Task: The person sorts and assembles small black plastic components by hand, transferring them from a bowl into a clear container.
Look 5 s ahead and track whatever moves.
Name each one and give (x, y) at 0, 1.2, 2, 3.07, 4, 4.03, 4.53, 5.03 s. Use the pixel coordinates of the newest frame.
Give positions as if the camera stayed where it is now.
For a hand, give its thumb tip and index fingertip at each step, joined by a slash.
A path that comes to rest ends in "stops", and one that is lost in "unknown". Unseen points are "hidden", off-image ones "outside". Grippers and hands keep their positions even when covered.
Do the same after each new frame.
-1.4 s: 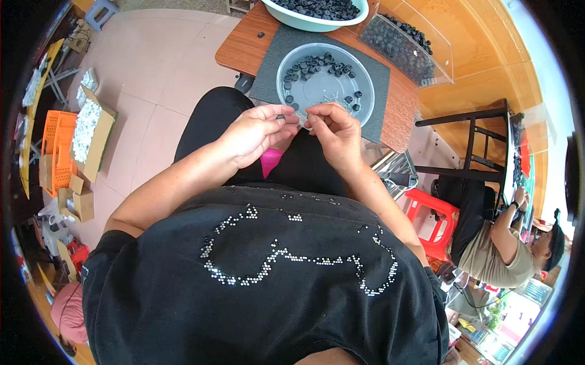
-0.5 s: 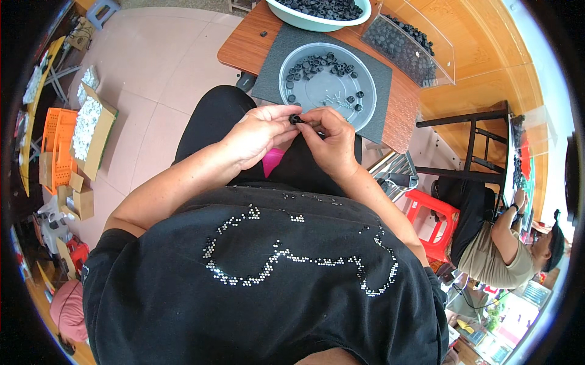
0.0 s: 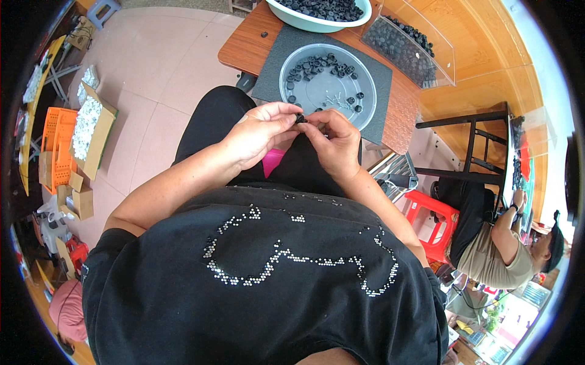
left hand: (294, 114)/(304, 110) (296, 111)/(311, 105) (304, 119)/(317, 111) (283, 125)/(289, 116) (282, 126)/(290, 121) (283, 125)/(291, 120) (294, 123)/(301, 127) (298, 119)/(302, 120)
right hand: (305, 126)/(311, 118) (310, 116)/(304, 99) (308, 117)/(301, 107) (369, 71)/(368, 72) (321, 100)/(319, 94) (318, 100)/(316, 95) (300, 117)/(298, 112) (306, 110)/(303, 106)

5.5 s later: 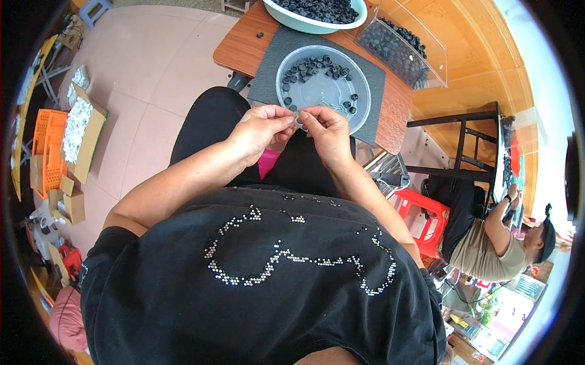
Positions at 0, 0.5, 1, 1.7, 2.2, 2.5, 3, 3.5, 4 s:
small metal spring: (298, 121) (298, 122) (297, 119) (294, 121) (345, 79) hidden hidden hidden hidden
left hand: (294, 114)/(297, 115) (292, 115)/(296, 118) (293, 116)/(298, 119) (290, 114)/(294, 123) (286, 113)/(295, 118) (278, 113)/(286, 116) (278, 115)/(285, 118) unknown
right hand: (305, 113)/(303, 111) (304, 115)/(302, 114) (305, 117)/(304, 116) (302, 119)/(300, 118) (353, 87)/(354, 82) (360, 92)/(360, 87) (341, 98)/(346, 98) (341, 78)/(340, 74) (302, 109)/(304, 103)

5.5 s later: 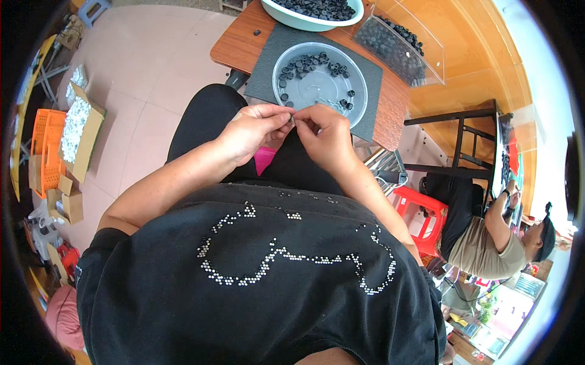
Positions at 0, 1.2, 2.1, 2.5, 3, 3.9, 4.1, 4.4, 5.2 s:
small black plastic cap: (292, 120) (284, 109) (282, 141) (288, 159) (298, 159) (309, 159) stops
small black plastic insert: hidden hidden (325, 134) (319, 146) (310, 162) (314, 158) (313, 157) (312, 158) (315, 162)
left hand: (288, 112)/(298, 111) (279, 105)/(286, 105) (289, 127)/(301, 126) (296, 167)/(305, 147) (298, 168)/(316, 143) (302, 156)/(315, 142) (301, 152)/(313, 142) (300, 150)/(314, 142) (296, 148)/(309, 141)
right hand: (303, 118)/(302, 114) (337, 75)/(346, 75) (320, 135)/(324, 125) (327, 165)/(325, 155) (314, 166)/(314, 155) (316, 164)/(325, 155) stops

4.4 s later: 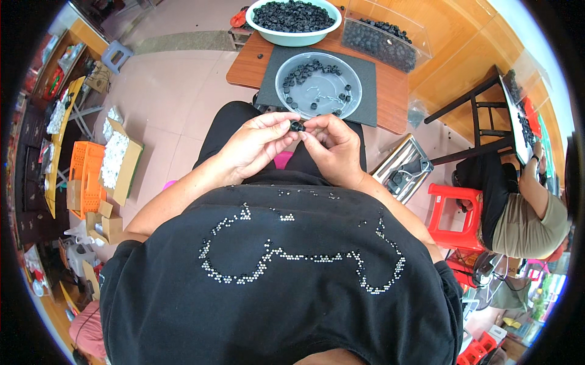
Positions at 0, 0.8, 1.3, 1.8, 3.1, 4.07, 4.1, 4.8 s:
small black plastic cap: (295, 126) (294, 126) (297, 127) (297, 129) (302, 133) (303, 131) (304, 130) (298, 111)
left hand: (287, 120)/(300, 114) (285, 120)/(297, 115) (289, 121)/(302, 115) (289, 122)/(302, 120) (294, 123)/(310, 128) (302, 139)/(314, 123) (302, 139)/(314, 122) (293, 118)/(301, 96)
right hand: (305, 133)/(309, 124) (305, 133)/(308, 122) (304, 132)/(306, 119) (303, 134)/(305, 112) (304, 142)/(302, 116) (306, 137)/(302, 114) (306, 136)/(302, 114) (302, 114)/(302, 100)

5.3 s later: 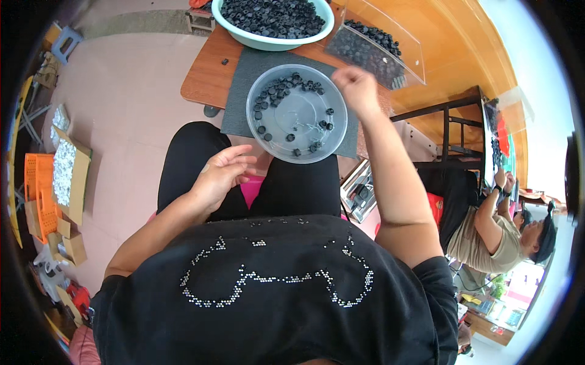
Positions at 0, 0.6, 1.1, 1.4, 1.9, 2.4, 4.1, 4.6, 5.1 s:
small black plastic cap: hidden (256, 143) (247, 150) hidden hidden hidden (260, 156) (257, 159) (259, 151)
left hand: (247, 162)/(252, 147) (251, 145)/(263, 148) (245, 147)/(252, 148) (245, 145)/(249, 145) (250, 155)/(258, 153) (248, 156)/(256, 153) (253, 149)/(265, 149) (251, 150)/(265, 150) (251, 146)/(261, 145)
right hand: (342, 72)/(344, 70) (265, 142)/(264, 134) (267, 134)/(260, 122) (301, 93)/(299, 88) (311, 120)/(310, 116) (316, 97)/(315, 95) (272, 153)/(273, 150) (266, 157)/(259, 148) (266, 159)/(265, 146)

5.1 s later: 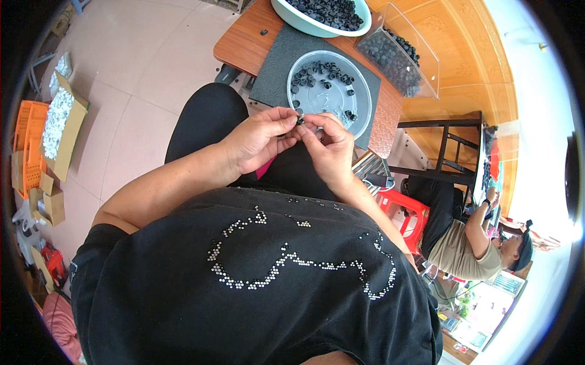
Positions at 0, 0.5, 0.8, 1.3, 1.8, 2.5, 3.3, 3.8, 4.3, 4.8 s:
small black plastic cap: (300, 120) (278, 122) (286, 118) (293, 124) (298, 126) (301, 129) (304, 133) (304, 138) (320, 121) hidden
left hand: (293, 114)/(303, 115) (283, 114)/(296, 113) (285, 106)/(295, 113) (290, 110)/(304, 116) (293, 114)/(305, 118) (294, 115)/(307, 114) (299, 122)/(311, 117) (300, 127)/(311, 124) (292, 111)/(305, 112) (283, 115)/(291, 115)
right hand: (304, 129)/(306, 116) (314, 128)/(316, 119) (311, 132)/(316, 124) (309, 134)/(312, 123) (305, 132)/(309, 122) (301, 136)/(305, 121) (303, 139)/(302, 123) (305, 143)/(305, 134) (321, 125)/(321, 118) (370, 55)/(370, 56)

